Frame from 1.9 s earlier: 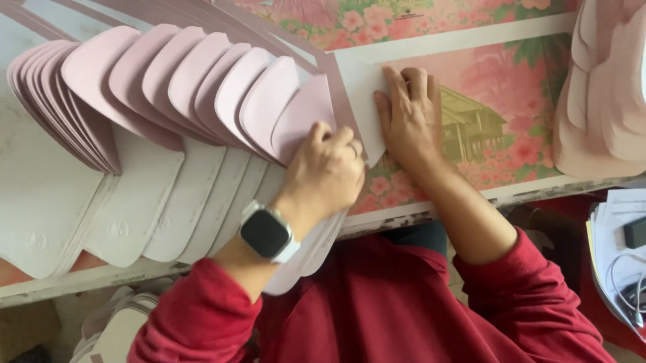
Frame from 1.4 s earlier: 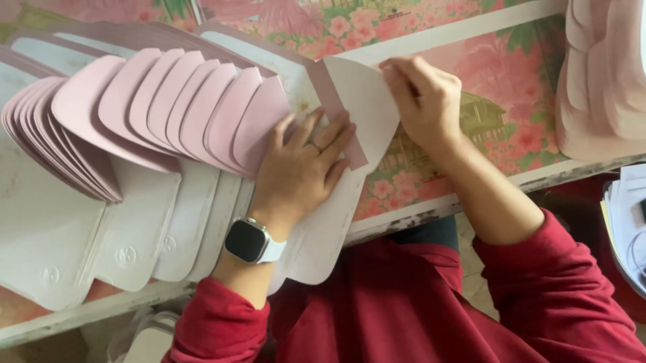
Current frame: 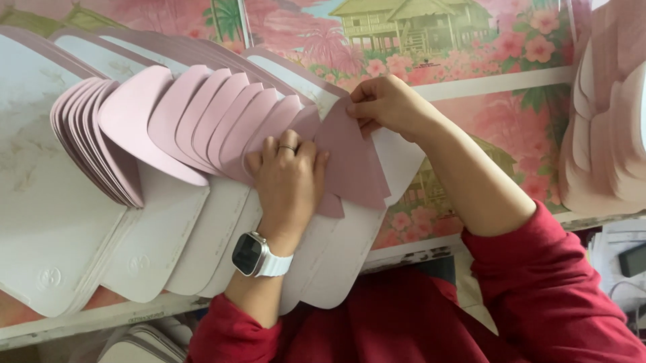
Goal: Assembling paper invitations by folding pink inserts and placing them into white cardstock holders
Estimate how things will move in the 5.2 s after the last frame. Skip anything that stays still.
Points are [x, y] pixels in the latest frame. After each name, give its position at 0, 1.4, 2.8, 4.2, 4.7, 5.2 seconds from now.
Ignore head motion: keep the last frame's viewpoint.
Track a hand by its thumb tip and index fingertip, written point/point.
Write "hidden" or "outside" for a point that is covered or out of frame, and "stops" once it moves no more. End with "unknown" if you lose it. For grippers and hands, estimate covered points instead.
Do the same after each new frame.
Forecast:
pink and white invitation card: [348, 161] [355, 154] [277, 140] stops
pink and white invitation card: [400, 166] [400, 166] [380, 148] [343, 164] [342, 162] [333, 149]
left hand: [325, 156]/[310, 162] [361, 171]/[368, 156] [363, 187]/[376, 175] [324, 157]/[305, 163] [323, 156]/[302, 164] [369, 187]/[371, 191]
right hand: [350, 111]/[349, 111] [403, 142]/[406, 116] [393, 108]/[370, 90] [358, 154]/[353, 155] [375, 213]/[375, 210] [382, 142]/[397, 110]

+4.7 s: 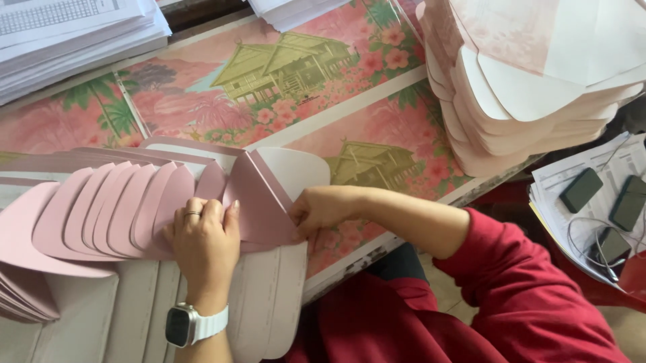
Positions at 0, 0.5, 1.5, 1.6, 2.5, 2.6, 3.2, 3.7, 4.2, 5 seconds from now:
pink and white invitation card: [257, 207] [243, 198] [199, 200] stops
pink and white invitation card: [296, 173] [296, 173] [262, 195] [260, 200] [244, 220] [240, 216] [234, 215] [234, 208] [242, 215] [241, 215]
left hand: [238, 208]/[219, 222] [281, 222]/[285, 225] [276, 229]/[278, 212] [273, 232]/[274, 216] [229, 209]/[214, 219] [225, 208]/[207, 223] [220, 206]/[203, 235] [216, 205]/[202, 232] [221, 210]/[211, 226] [222, 209]/[212, 226]
right hand: [294, 243]/[296, 241] [285, 178]/[290, 148] [249, 161]/[243, 138] [242, 171]/[235, 147] [246, 169]/[241, 166] [248, 173]/[244, 180] [267, 217]/[278, 215] [288, 246]/[302, 241] [456, 79]/[445, 83] [295, 131]/[287, 115]

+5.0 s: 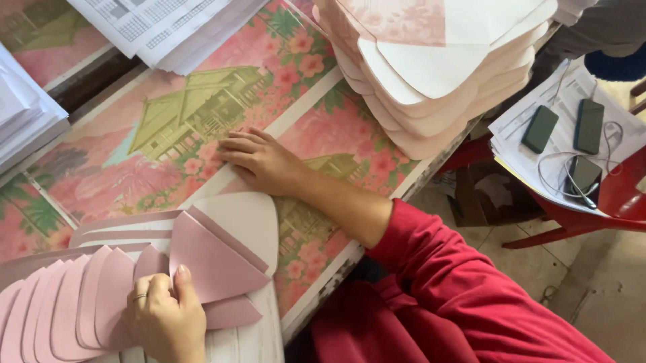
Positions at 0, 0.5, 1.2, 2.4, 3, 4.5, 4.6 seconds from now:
pink and white invitation card: [212, 262] [213, 260] [199, 271] [163, 284] [160, 322] [147, 297] [157, 293]
peach illustrated unfolded envelope: [444, 35] [444, 35] [444, 35] outside [206, 125] [383, 33] [367, 36]
left hand: [180, 270]/[174, 290] [183, 267]/[176, 290] [183, 266]/[176, 289] [234, 273]/[241, 249] [236, 272]/[238, 275] [237, 266]/[240, 254] [254, 264]/[243, 256]
right hand: [232, 168]/[217, 155] [233, 166]/[220, 155] [239, 165]/[220, 156] [485, 66]/[489, 89] [335, 106]/[340, 96] [437, 92]/[413, 67] unknown

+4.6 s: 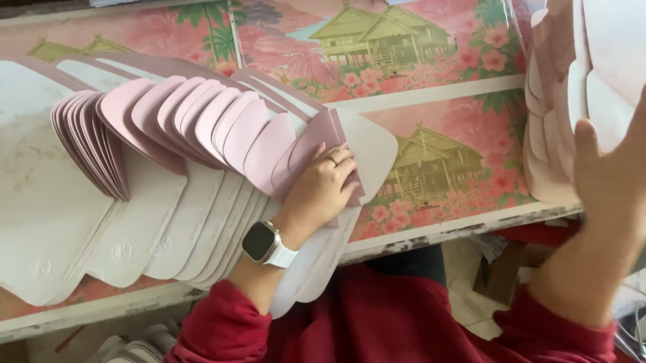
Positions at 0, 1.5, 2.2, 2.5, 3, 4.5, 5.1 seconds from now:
pink and white invitation card: [313, 146] [245, 129] [245, 129] [245, 129] [245, 129] [245, 129] hidden
pink and white invitation card: [365, 151] [324, 146] [329, 165] [328, 160] [326, 155] [264, 128] [264, 128]
pink and white invitation card: hidden [351, 133] [351, 133] [351, 133] [351, 133] [317, 141] [305, 146]
left hand: [356, 185]/[355, 172] [327, 168]/[326, 163] [306, 149]/[290, 155] [306, 148]/[291, 154] [308, 149]/[293, 156] [336, 186]/[338, 175] [298, 146]/[285, 156]

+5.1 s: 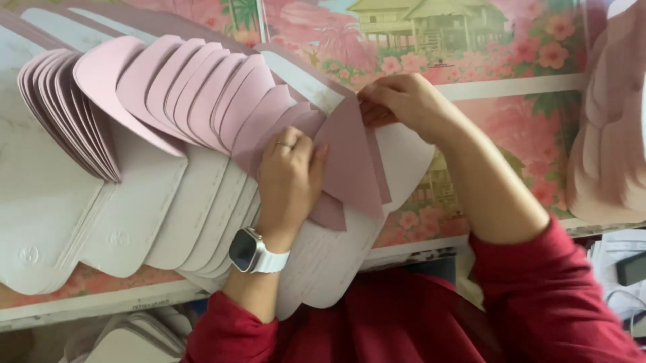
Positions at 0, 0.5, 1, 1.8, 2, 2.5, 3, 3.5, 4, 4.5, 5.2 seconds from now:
pink and white invitation card: [348, 161] [347, 161] [348, 159] [327, 135] [296, 144] [296, 130] stops
pink and white invitation card: [404, 161] [404, 161] [404, 161] [404, 161] [404, 161] [375, 165] [346, 153] [349, 163] [358, 163] [346, 157] [343, 148]
left hand: [327, 148]/[312, 157] [329, 151]/[315, 159] [327, 150]/[316, 157] [357, 180]/[361, 184] [345, 182]/[349, 183] [359, 183]/[378, 165] [337, 161]/[327, 155] [328, 152]/[309, 161] [327, 148]/[303, 160] [300, 146]/[284, 162] [354, 194]/[359, 198]
right hand: [371, 89]/[360, 96] [354, 150]/[354, 150] [364, 189]/[372, 197] [388, 146]/[408, 122] [387, 146]/[407, 121] [436, 107]/[414, 95] [355, 131]/[355, 100] [351, 116]/[345, 112] [359, 160]/[360, 160] [375, 213]/[384, 217] [392, 144]/[409, 117]

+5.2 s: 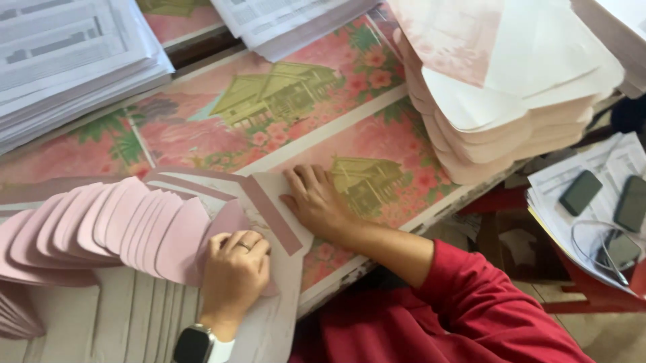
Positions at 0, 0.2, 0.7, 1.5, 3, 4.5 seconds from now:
pink and white invitation card: [230, 222] [217, 227] [180, 246] hidden hidden hidden
pink and white invitation card: [271, 214] [271, 214] [244, 226] [255, 234] [221, 238] [180, 234]
pink and white invitation card: hidden hidden [288, 212] [288, 212] [288, 212] [255, 232]
left hand: [261, 253]/[267, 254] [279, 247]/[280, 221] [270, 247]/[269, 240] [227, 230]/[214, 234] [276, 249]/[278, 227] [236, 230]/[224, 238]
right hand: [282, 198]/[285, 173] [283, 190]/[279, 173] [239, 191]/[233, 167] [245, 196]/[244, 193] [293, 190]/[291, 171] [253, 207]/[254, 208]

